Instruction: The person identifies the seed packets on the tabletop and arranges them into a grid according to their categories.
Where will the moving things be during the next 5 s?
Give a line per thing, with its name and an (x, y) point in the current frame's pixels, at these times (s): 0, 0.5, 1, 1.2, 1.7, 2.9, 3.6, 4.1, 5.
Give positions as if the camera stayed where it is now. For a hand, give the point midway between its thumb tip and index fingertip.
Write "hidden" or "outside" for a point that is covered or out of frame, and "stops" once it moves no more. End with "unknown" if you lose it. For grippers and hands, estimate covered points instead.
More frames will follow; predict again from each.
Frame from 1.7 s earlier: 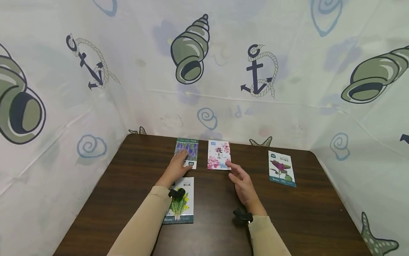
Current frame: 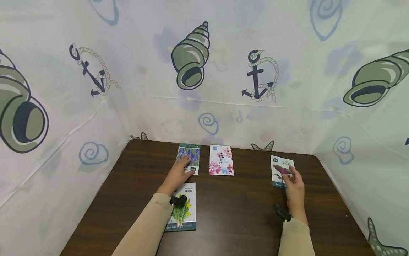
white seed packet with magenta plant picture: (283, 172) (281, 172) (280, 174) (276, 173) (274, 175) (263, 192) (260, 197) (259, 199) (242, 208)
right hand: (282, 169) (279, 172) (270, 175) (268, 175) (264, 177) (256, 189) (253, 191) (251, 194) (233, 204)

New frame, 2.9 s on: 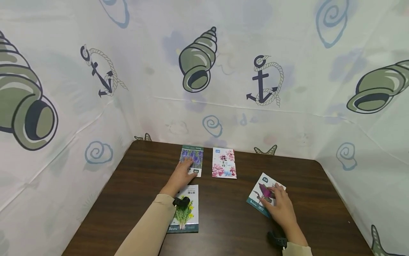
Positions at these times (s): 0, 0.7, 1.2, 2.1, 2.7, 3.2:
white seed packet with magenta plant picture: (266, 195) (263, 200) (262, 202) (245, 211) (232, 212) (226, 213)
right hand: (259, 193) (255, 194) (254, 197) (235, 207) (225, 210) (218, 215)

